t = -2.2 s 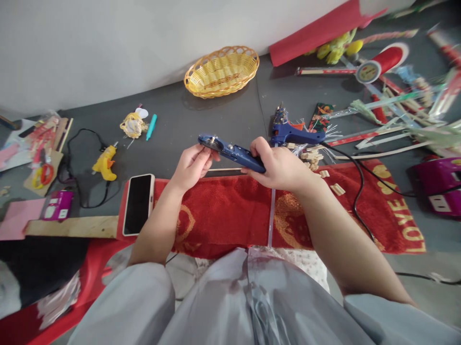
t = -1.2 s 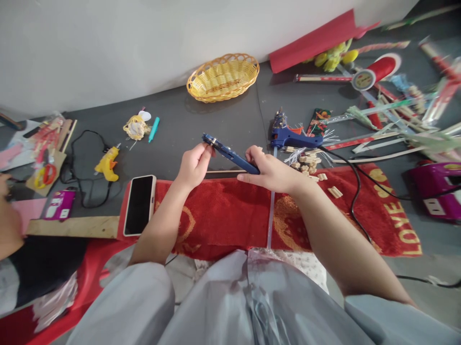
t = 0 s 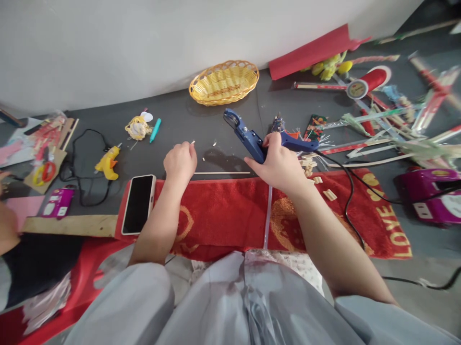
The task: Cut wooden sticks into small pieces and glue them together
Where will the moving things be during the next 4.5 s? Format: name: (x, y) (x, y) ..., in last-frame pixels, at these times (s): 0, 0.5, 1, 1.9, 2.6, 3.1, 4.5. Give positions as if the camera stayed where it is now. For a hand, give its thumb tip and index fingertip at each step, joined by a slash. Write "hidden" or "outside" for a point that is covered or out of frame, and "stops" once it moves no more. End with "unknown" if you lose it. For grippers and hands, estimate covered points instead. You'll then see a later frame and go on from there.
blue pipe cutter: (246, 136) (242, 147) (241, 146) (237, 150) (231, 154) stops
short wooden stick: (192, 144) (196, 143) (199, 143) (209, 138) (216, 144) stops
left hand: (192, 145)/(190, 152) (195, 143)/(192, 152) (201, 145)/(197, 151) (204, 145)/(211, 148) (212, 152)/(217, 153) (211, 152)/(215, 157) (211, 150)/(215, 159)
right hand: (246, 160)/(260, 146) (247, 166)/(259, 152) (246, 166)/(258, 151) (240, 173)/(255, 156) (237, 179)/(251, 161) stops

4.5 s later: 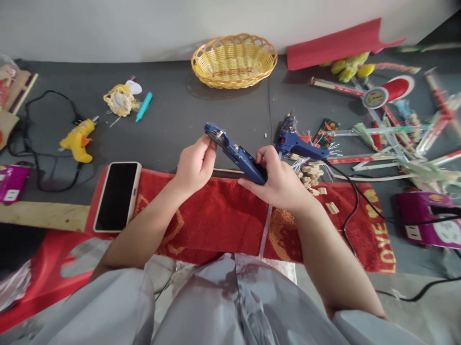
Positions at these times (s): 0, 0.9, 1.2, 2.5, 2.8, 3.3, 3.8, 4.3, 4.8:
left hand: (214, 143)/(216, 153) (216, 143)/(216, 154) (216, 143)/(215, 153) (214, 142)/(214, 153) (216, 142)/(214, 155) (219, 140)/(213, 158) (222, 141)/(213, 159) (219, 144)/(210, 160) (222, 146)/(214, 163)

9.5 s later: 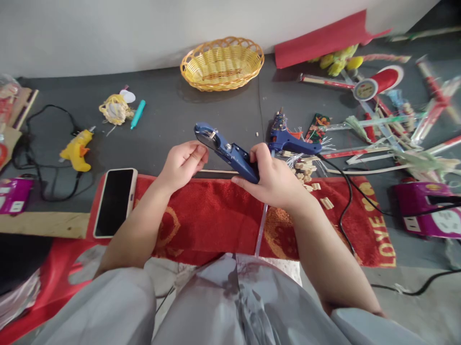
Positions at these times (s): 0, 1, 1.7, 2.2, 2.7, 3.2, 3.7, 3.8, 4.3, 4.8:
left hand: (212, 145)/(201, 167) (208, 150)/(200, 167) (212, 147)/(211, 157) (209, 146)/(209, 161) (210, 145)/(204, 163) (211, 145)/(205, 161) (211, 146)/(204, 162) (211, 146)/(204, 162) (209, 146)/(200, 165) (210, 145)/(209, 159)

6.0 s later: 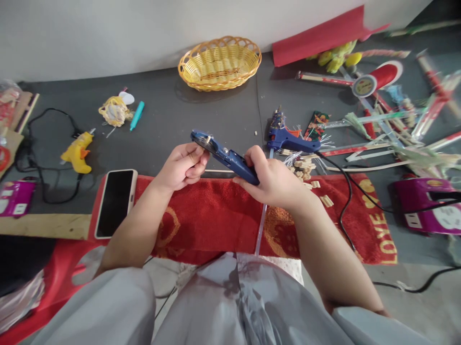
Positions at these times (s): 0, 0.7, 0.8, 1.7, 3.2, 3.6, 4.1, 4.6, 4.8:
left hand: (207, 149)/(201, 164) (203, 156)/(192, 168) (201, 156)/(191, 168) (203, 148)/(205, 158) (203, 145)/(202, 161) (204, 147)/(200, 163) (206, 151)/(201, 165) (203, 141)/(205, 150) (204, 142)/(205, 152)

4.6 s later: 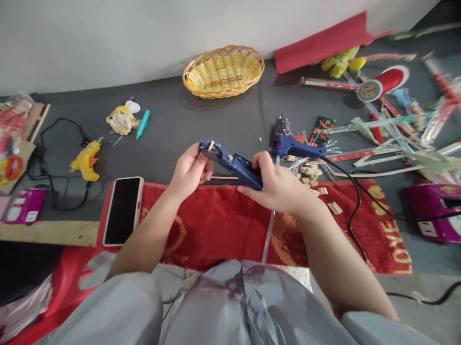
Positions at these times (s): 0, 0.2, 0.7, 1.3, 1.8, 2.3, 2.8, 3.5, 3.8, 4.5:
left hand: (210, 151)/(211, 159) (210, 152)/(211, 161) (211, 152)/(213, 159) (210, 152)/(210, 160) (211, 152)/(212, 160) (208, 151)/(211, 161) (206, 153)/(203, 167) (210, 153)/(204, 168) (216, 158)/(207, 173) (211, 153)/(210, 166)

